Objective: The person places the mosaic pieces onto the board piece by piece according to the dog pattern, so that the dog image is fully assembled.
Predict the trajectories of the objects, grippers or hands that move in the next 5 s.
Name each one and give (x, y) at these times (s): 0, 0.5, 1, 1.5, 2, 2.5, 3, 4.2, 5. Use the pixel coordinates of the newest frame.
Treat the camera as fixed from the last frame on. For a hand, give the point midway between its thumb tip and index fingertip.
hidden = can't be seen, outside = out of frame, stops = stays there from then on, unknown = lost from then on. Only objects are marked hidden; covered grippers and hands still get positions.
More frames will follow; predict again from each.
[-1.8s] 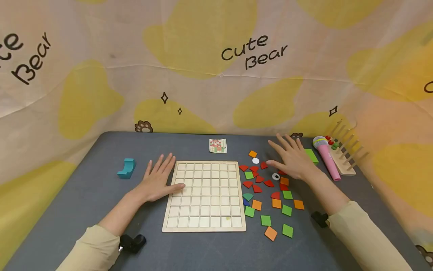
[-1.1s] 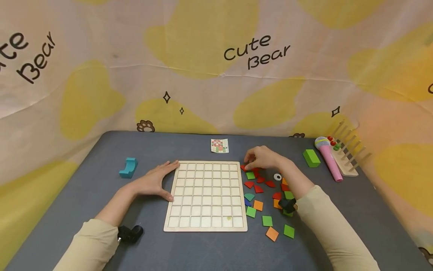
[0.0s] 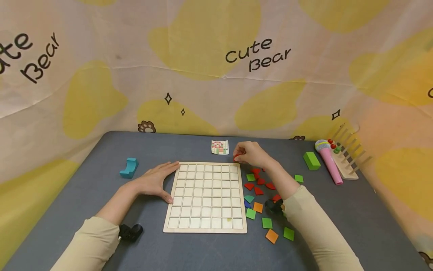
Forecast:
red quarter-circle tile: (237, 159) (210, 159) (194, 166) stops
orange square tile: (255, 156) (255, 156) (255, 156) (255, 156) (255, 156) (255, 156) (255, 156) (255, 156) (243, 152)
right hand: (232, 159) (207, 158) (191, 164) (189, 166) (189, 167) (195, 160) (240, 148) (252, 155) (240, 150)

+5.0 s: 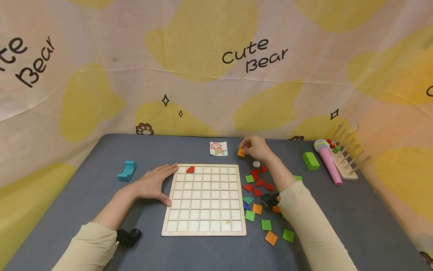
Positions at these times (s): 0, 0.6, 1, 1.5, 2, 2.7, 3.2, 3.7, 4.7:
orange square tile: (242, 153) (214, 160) (202, 165) (198, 168) stops
right hand: (238, 151) (210, 159) (198, 163) (195, 166) (196, 168) (197, 166) (229, 151) (257, 157) (263, 170)

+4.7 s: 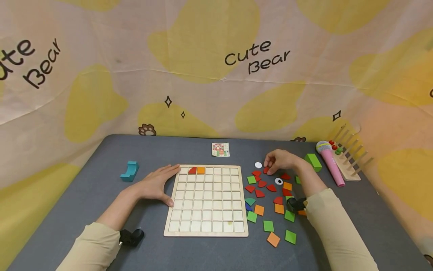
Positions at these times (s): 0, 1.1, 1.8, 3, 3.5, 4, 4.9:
red quarter-circle tile: (267, 169) (257, 164) (226, 161) (209, 171) stops
right hand: (265, 171) (256, 166) (222, 161) (205, 169) (205, 170) (206, 170) (247, 169)

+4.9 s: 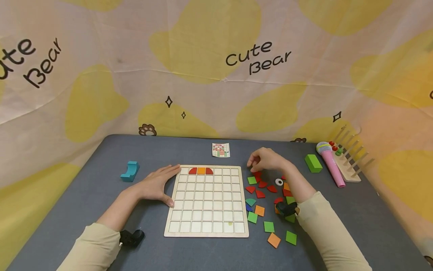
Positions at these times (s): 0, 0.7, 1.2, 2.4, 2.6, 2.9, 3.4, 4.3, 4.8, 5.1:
red quarter-circle tile: (257, 175) (257, 175) (257, 174) (233, 168) (219, 170) (203, 172) (186, 177) stops
right hand: (248, 169) (255, 175) (255, 176) (228, 168) (215, 169) (201, 170) (183, 175) (179, 177) stops

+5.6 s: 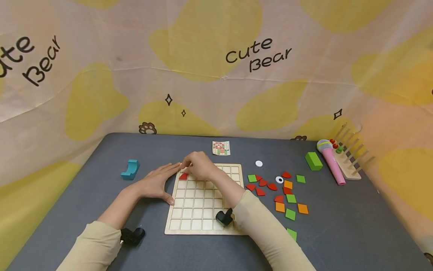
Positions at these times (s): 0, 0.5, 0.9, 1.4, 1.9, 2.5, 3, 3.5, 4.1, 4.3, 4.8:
green square tile: (252, 178) (252, 178) (252, 178) (252, 178) (252, 178) (249, 174) (231, 171) (211, 175) (194, 179) (190, 181) (182, 184)
right hand: (181, 170) (216, 155) (238, 159) (246, 175) (248, 180) (245, 173) (226, 170) (207, 173) (191, 177) (186, 178) (180, 180)

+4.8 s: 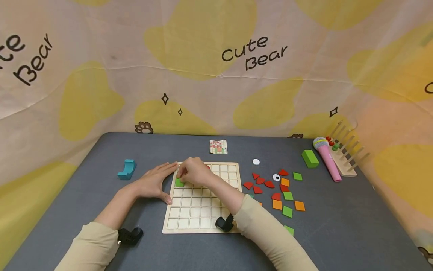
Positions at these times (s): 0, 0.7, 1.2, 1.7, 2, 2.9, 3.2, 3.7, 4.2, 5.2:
red quarter-circle tile: (248, 185) (248, 185) (248, 185) (248, 185) (248, 185) (248, 185) (247, 183) (236, 174) (212, 170) (179, 189)
right hand: (177, 180) (176, 181) (181, 177) (226, 166) (239, 173) (245, 187) (245, 186) (232, 173) (208, 168) (177, 188)

